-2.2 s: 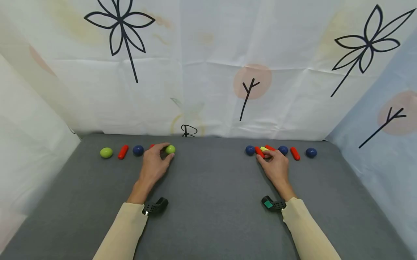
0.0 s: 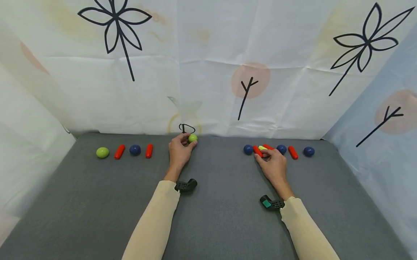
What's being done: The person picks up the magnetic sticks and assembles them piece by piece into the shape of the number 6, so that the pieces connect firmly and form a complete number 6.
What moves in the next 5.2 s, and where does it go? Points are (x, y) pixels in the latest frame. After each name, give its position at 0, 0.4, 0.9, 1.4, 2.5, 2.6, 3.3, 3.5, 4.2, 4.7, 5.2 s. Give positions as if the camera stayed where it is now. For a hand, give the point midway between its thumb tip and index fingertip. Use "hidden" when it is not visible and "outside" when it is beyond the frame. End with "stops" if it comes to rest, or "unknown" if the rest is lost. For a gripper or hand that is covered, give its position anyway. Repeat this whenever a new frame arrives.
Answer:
red magnetic stick: (257, 151) (258, 151) (258, 151) (260, 148) (234, 139) (231, 139) (211, 139) (209, 139) (206, 138) stops
right hand: (258, 154) (259, 154) (259, 155) (261, 149) (233, 140) (230, 141) (210, 140) (209, 140) (206, 139) stops

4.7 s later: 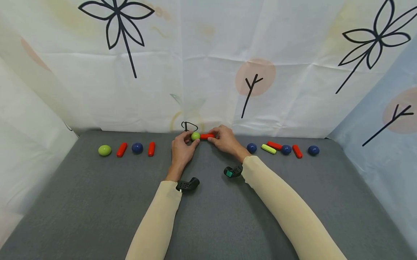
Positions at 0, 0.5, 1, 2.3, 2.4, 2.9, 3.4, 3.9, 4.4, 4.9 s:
blue magnetic ball: (251, 148) (251, 148) (251, 148) (251, 148) (251, 148) (252, 148) (251, 149) (249, 146) (236, 141) (226, 140)
right hand: (207, 136) (207, 137) (209, 136) (251, 139) (252, 140) (253, 146) (250, 148) (247, 146) (234, 141) (224, 139)

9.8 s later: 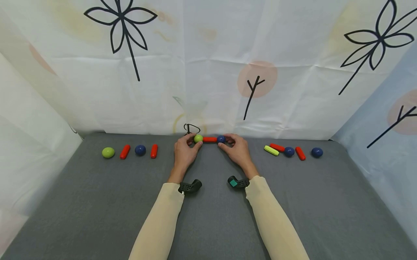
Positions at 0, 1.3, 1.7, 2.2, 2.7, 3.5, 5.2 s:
left hand: (198, 138) (184, 137) (172, 137) (160, 136) (154, 138) (155, 145) (156, 147)

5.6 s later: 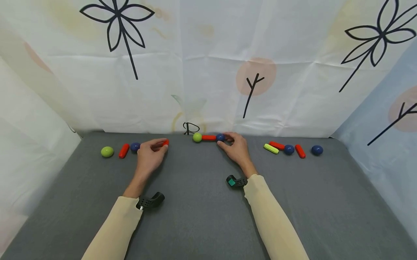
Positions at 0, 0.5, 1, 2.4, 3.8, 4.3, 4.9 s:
red magnetic stick: (165, 144) (184, 144) (193, 146) (196, 146) stops
left hand: (164, 143) (183, 143) (192, 144) (196, 144) (195, 145) (194, 145) (185, 140)

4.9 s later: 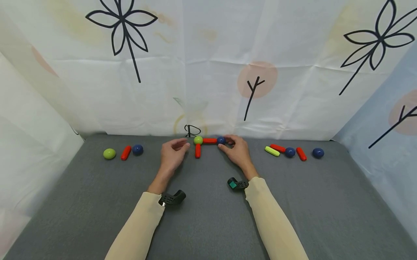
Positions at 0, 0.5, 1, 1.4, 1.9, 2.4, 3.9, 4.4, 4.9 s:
blue magnetic ball: (137, 149) (137, 149) (138, 149) (139, 149) (140, 148) (146, 148) (191, 158) (194, 160) (196, 159)
left hand: (186, 142) (166, 136) (147, 134) (139, 137) (141, 141) (145, 144) (193, 159) (196, 161) (197, 160)

